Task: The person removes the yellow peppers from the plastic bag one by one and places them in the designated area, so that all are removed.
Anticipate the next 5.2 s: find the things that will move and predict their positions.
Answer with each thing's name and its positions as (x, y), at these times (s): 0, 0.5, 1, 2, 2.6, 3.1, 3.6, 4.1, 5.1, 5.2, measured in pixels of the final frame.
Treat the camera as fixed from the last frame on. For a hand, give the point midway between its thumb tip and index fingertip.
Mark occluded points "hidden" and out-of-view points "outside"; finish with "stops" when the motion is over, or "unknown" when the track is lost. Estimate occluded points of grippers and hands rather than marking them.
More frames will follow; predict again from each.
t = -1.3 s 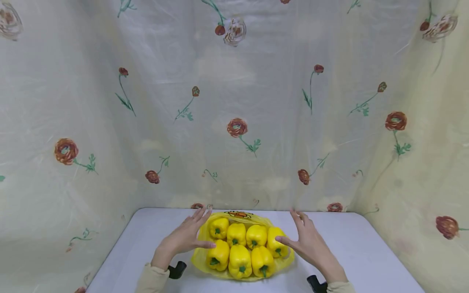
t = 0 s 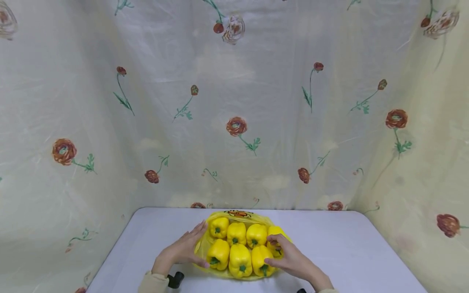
right hand: (268, 240) (265, 243) (264, 246) (263, 251) (261, 252) (261, 252) (261, 251) (262, 250) (265, 242) (266, 240)

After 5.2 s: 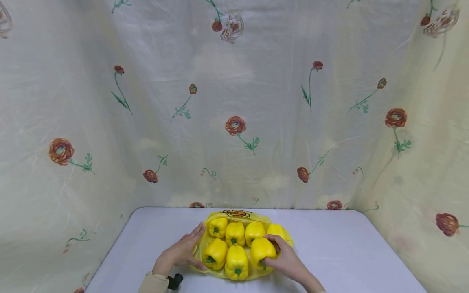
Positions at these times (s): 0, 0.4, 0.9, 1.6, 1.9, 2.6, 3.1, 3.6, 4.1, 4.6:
yellow bell pepper: (263, 254) (269, 246) (278, 239) (298, 231) (302, 231) (307, 233) (309, 237) (310, 241) stops
right hand: (265, 240) (271, 234) (281, 227) (299, 219) (304, 219) (309, 221) (311, 226) (312, 230) stops

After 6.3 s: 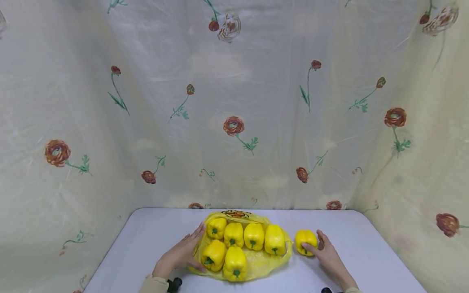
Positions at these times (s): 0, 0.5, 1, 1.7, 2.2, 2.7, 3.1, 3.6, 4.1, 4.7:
right hand: (311, 230) (318, 229) (318, 228) (317, 220) (313, 215) (303, 214) (295, 215) (281, 222) (271, 226) (261, 229)

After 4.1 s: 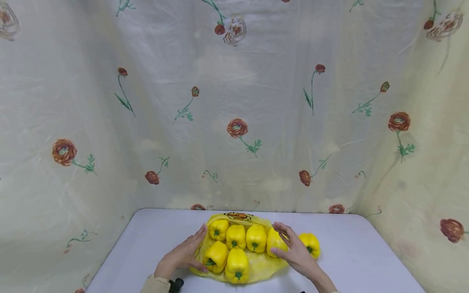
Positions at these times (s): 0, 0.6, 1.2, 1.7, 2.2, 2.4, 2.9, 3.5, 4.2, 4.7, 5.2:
yellow bell pepper: (237, 266) (237, 266) (237, 266) (237, 266) (237, 266) (236, 267) (236, 266) (239, 259) (245, 251) (264, 239) (287, 227)
right hand: (274, 228) (263, 232) (252, 241) (248, 248) (244, 252) (244, 252) (243, 252) (245, 246) (251, 238) (267, 226) (290, 217)

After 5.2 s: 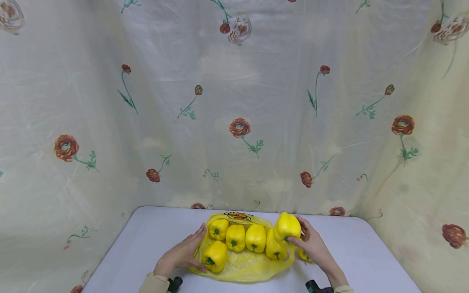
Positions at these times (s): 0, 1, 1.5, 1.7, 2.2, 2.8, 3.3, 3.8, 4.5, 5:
yellow bell pepper: (288, 229) (324, 229) (329, 235) (330, 237) (334, 244) (334, 250) stops
right hand: (291, 219) (327, 219) (332, 225) (334, 227) (336, 232) (336, 239) (335, 241) (335, 240) (344, 237) (345, 235)

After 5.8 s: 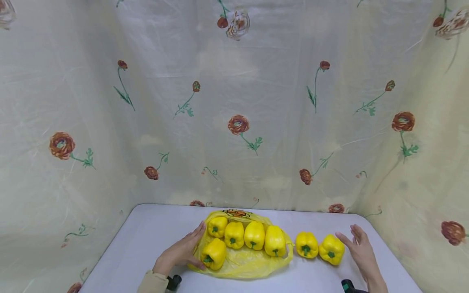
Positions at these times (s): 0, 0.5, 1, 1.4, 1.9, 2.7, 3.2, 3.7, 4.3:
right hand: (346, 223) (340, 218) (328, 216) (316, 216) (302, 217) (281, 226) (278, 229) (275, 236) (275, 236)

